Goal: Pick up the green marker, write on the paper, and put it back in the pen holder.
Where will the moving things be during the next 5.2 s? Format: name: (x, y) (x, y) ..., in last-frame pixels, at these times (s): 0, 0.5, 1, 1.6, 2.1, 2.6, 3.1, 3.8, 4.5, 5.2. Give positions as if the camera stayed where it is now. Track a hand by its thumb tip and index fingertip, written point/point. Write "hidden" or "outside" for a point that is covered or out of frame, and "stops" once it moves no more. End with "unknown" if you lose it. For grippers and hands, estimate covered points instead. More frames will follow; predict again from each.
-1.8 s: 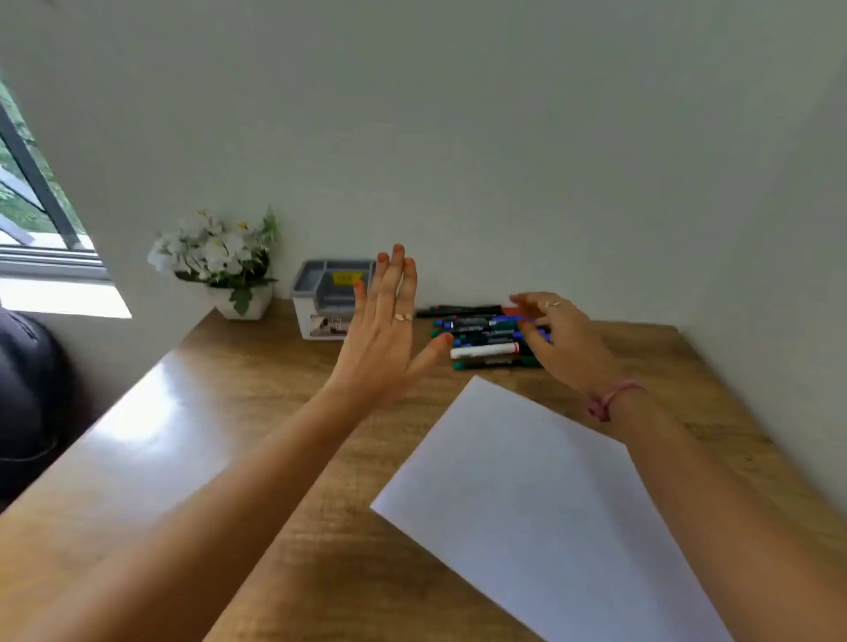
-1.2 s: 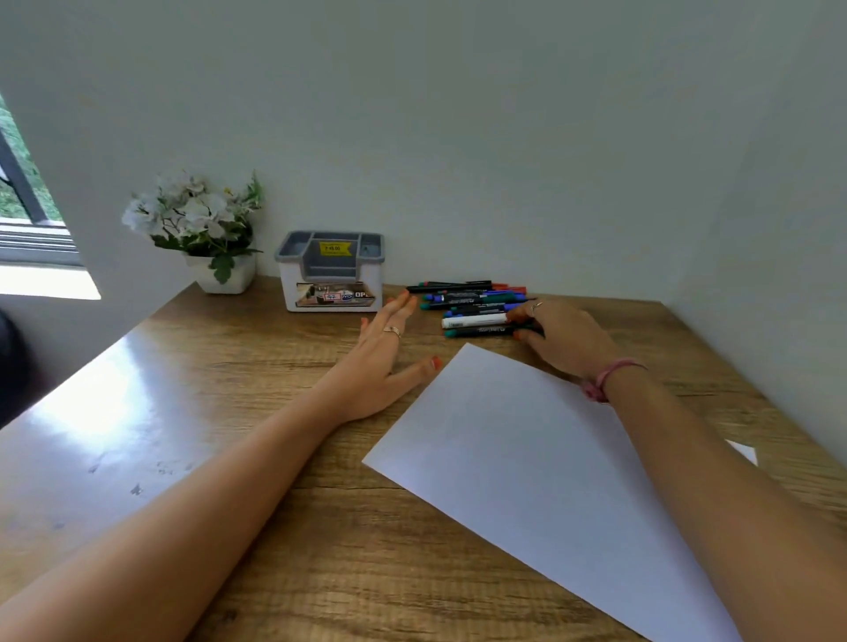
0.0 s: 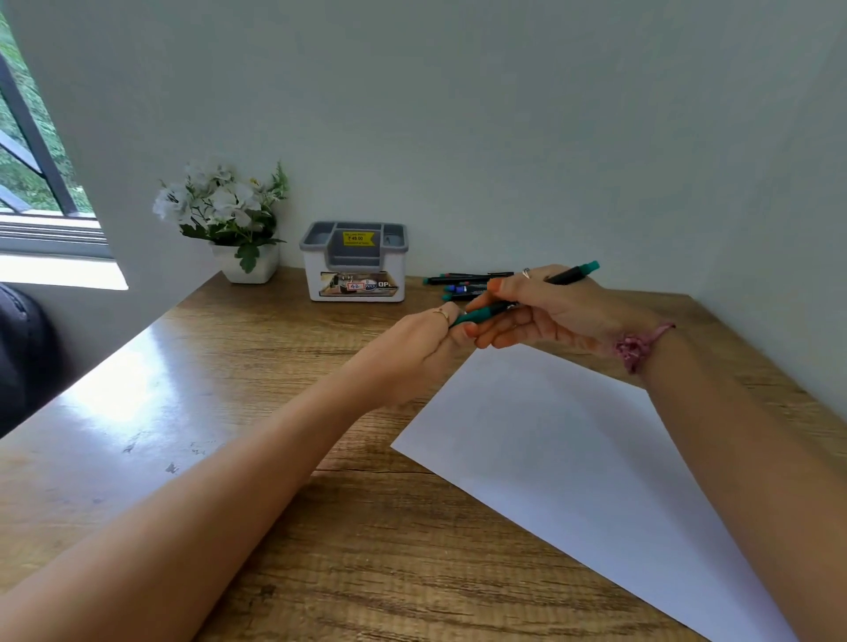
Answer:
green marker with black barrel: (527, 293) (511, 307) (516, 296) (514, 297) (546, 344) (535, 362) (489, 392) (490, 398) (488, 396) (492, 391)
green marker cap: (472, 316) (460, 331) (454, 318) (438, 323) (413, 366) (423, 391) (419, 397) stops
white sheet of paper: (589, 470) (589, 470) (589, 470) (589, 470) (589, 470) (603, 458) (611, 453) stops
left hand: (472, 323)/(456, 343) (456, 337)/(455, 363) (485, 306)/(477, 317) (490, 334)/(452, 339) (445, 391)/(457, 359) (460, 425)/(473, 385) (456, 439)/(469, 399) (453, 441)/(468, 397) stops
right hand: (490, 285)/(469, 308) (473, 303)/(449, 324) (479, 287)/(446, 298) (486, 284)/(453, 294) (509, 350)/(493, 339) (528, 387)/(513, 392) (461, 444)/(454, 445) (460, 447)/(452, 452) (457, 440)/(449, 448) (458, 435)/(454, 441)

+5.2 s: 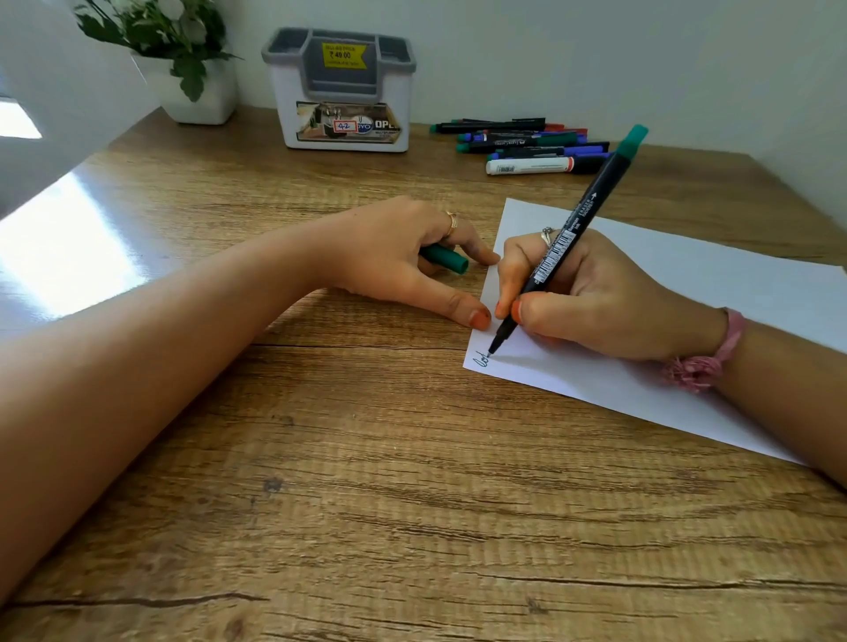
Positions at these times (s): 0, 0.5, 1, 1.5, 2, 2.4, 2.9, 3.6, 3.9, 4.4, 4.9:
green marker with black barrel: (569, 237) (567, 231) (568, 231) (642, 150) (626, 199) (570, 205) (538, 199) (524, 181) (474, 137) outside outside
green marker cap: (445, 258) (445, 258) (446, 258) (448, 249) (460, 190) (460, 200) (457, 182) (453, 143) (418, 51) outside outside
left hand: (500, 318)/(507, 262) (501, 318)/(509, 261) (503, 315)/(510, 258) (498, 305)/(520, 243) (473, 198)/(481, 205) (477, 210)/(495, 204) (479, 201)/(483, 170) (470, 167)/(460, 140) (431, 66)/(424, 63) outside outside
right hand: (504, 303)/(496, 311) (507, 299)/(498, 308) (507, 299)/(493, 304) (556, 206)/(557, 205) (591, 193)/(571, 184) (552, 196)/(548, 196) (560, 190)/(553, 197) (564, 173)/(528, 176) (526, 214)/(516, 186) (512, 243)/(498, 222) (497, 256)/(486, 237)

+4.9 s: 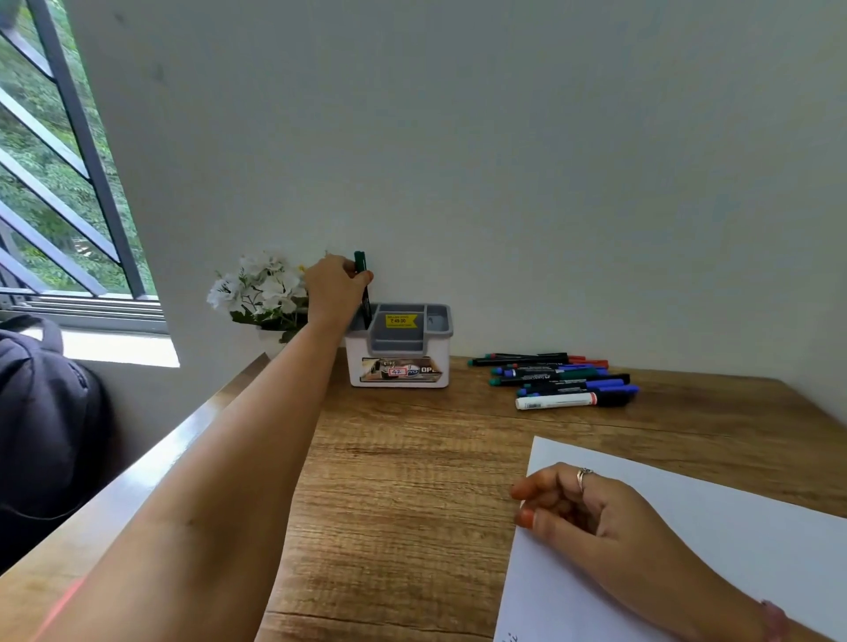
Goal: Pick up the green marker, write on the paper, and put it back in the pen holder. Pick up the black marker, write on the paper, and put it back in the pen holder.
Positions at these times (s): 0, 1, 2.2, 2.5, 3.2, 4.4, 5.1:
white-barrelled black marker: (572, 400) (572, 400) (548, 383) (543, 429) (650, 441) (621, 458) (631, 460)
black marker cap: (613, 398) (613, 398) (600, 368) (591, 390) (568, 447) (546, 459) (532, 467)
left hand: (371, 269)/(356, 267) (452, 280)/(452, 275) (527, 400)/(525, 385) (546, 423)/(547, 399) (611, 466)/(588, 481) (573, 469)/(548, 473) (595, 483)/(575, 450)
right hand: (522, 516)/(509, 499) (529, 514)/(515, 498) (552, 469)/(543, 456) (560, 458)/(559, 398) (632, 425)/(587, 431) (598, 472)/(564, 463) (616, 447)/(567, 451)

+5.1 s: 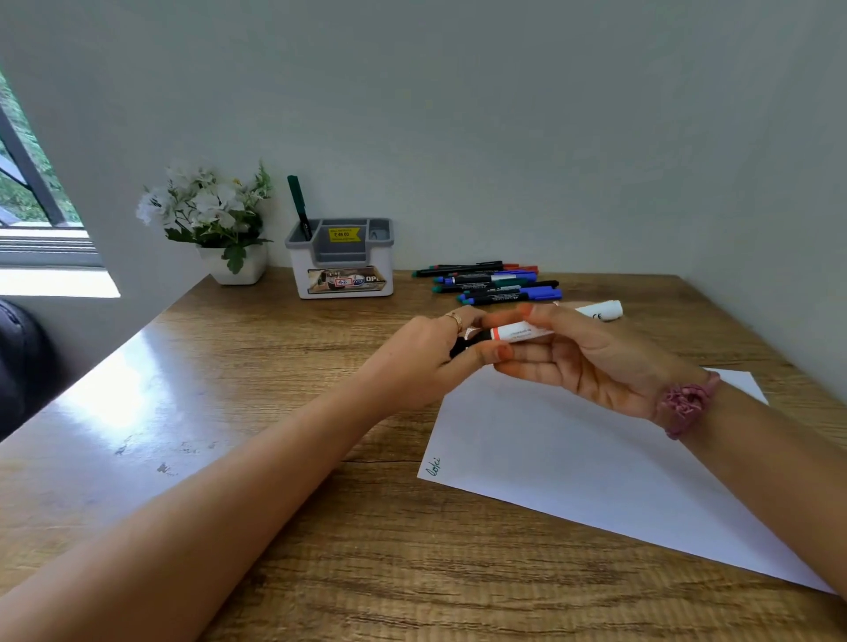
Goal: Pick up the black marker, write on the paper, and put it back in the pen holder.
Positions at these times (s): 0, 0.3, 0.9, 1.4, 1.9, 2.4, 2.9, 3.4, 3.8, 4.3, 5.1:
white-barrelled black marker: (536, 328) (565, 317) (521, 355) (481, 357) (479, 370) (474, 369) (482, 365) (481, 360) (483, 357) (486, 354) (528, 303)
black marker cap: (461, 345) (437, 341) (401, 375) (402, 374) (402, 374) (402, 375) (400, 376) (401, 375) (401, 375) (401, 374) (403, 338)
left hand: (504, 344)/(493, 325) (494, 373)/(471, 284) (449, 408)/(469, 378) (451, 415)/(466, 381) (448, 399)/(466, 379) (448, 399)/(464, 379) (448, 402)/(464, 383) (447, 402)/(461, 385) (447, 401)/(464, 382) (450, 400)/(466, 382) (443, 359)/(444, 313)
right hand: (518, 310)/(483, 323) (559, 280)/(502, 310) (498, 378)/(473, 371) (450, 392)/(455, 394) (442, 410)/(452, 407) (440, 404)/(446, 401) (447, 404)/(461, 402) (445, 393)/(459, 393) (449, 391)/(461, 392) (452, 388)/(466, 388) (493, 312)/(474, 308)

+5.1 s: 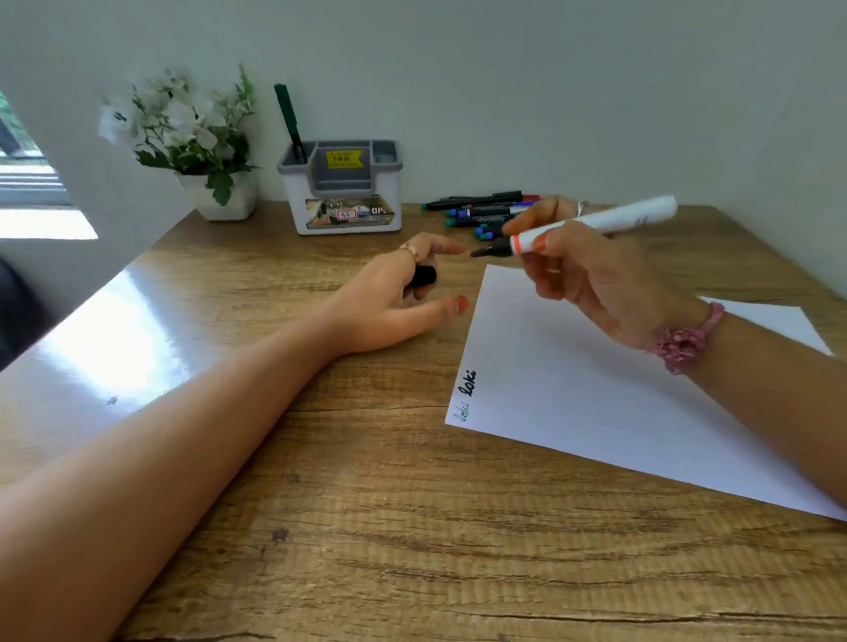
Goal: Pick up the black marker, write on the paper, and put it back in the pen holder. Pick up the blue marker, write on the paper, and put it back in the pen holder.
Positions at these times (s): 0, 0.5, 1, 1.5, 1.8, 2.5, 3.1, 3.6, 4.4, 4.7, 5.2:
white-barrelled black marker: (576, 228) (529, 246) (507, 254) (498, 264) (497, 276) (431, 220) (281, 85) (303, 127) (308, 135) stops
black marker cap: (422, 275) (420, 265) (433, 264) (438, 264) (439, 274) (378, 171) (252, 22) (294, 91) (304, 119) stops
left hand: (470, 298)/(468, 246) (440, 268)/(459, 234) (443, 281)/(456, 215) (448, 276)/(454, 246) (450, 285)/(453, 254) (387, 171)/(392, 171) (272, 24)/(249, 17) (313, 92)/(292, 86) (456, 140)/(461, 127) (509, 230)/(504, 214) (501, 231)/(503, 221)
right hand: (532, 241)/(511, 235) (521, 244)/(524, 244) (515, 254)/(513, 242) (508, 274)/(505, 256) (506, 284)/(502, 269) (477, 311)/(476, 281) (475, 309)/(475, 302) (472, 313)/(473, 306) (476, 311)/(480, 310) stops

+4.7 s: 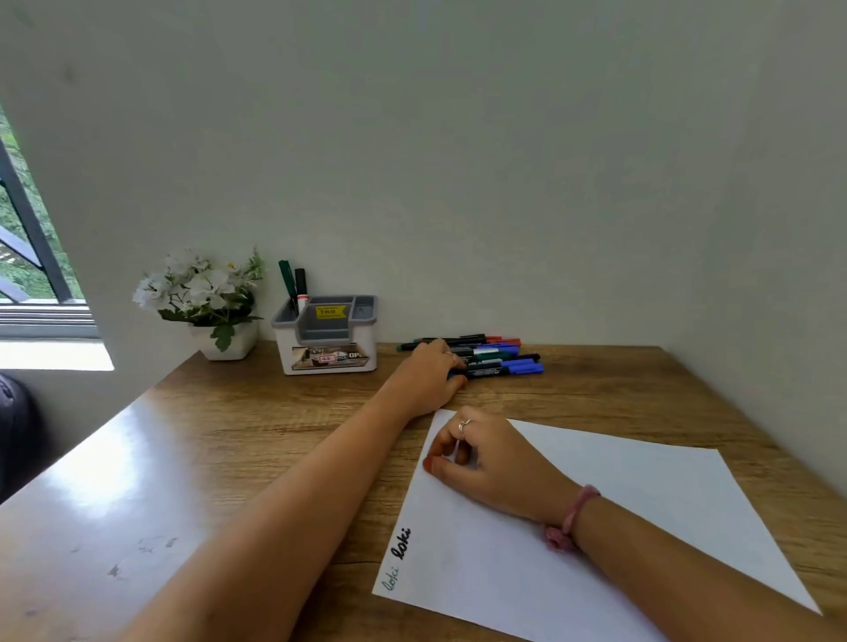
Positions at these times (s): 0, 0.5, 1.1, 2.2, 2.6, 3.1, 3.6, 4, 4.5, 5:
blue marker with black barrel: (498, 371) (483, 376) (439, 375) (504, 398) (513, 401) (554, 376) (507, 419) (457, 419) (465, 422) (454, 432)
blue marker cap: (525, 368) (516, 373) (460, 388) (447, 407) (445, 412) (391, 397) (390, 407) stops
left hand: (466, 372)/(464, 356) (455, 375)/(459, 365) (418, 364)/(418, 351) (455, 410)/(432, 432) (452, 415)/(431, 435) (405, 399)/(407, 406) (424, 457)/(411, 412) (428, 470)/(411, 424) (423, 472)/(405, 430) (421, 475)/(409, 427)
right hand: (423, 457)/(429, 454) (423, 454)/(427, 450) (438, 417)/(463, 412) (472, 393)/(438, 392) (488, 390)/(445, 396) (538, 343)/(479, 381) (468, 448)/(458, 441) (421, 459)/(415, 458) (429, 464)/(426, 466) (416, 480)/(413, 479)

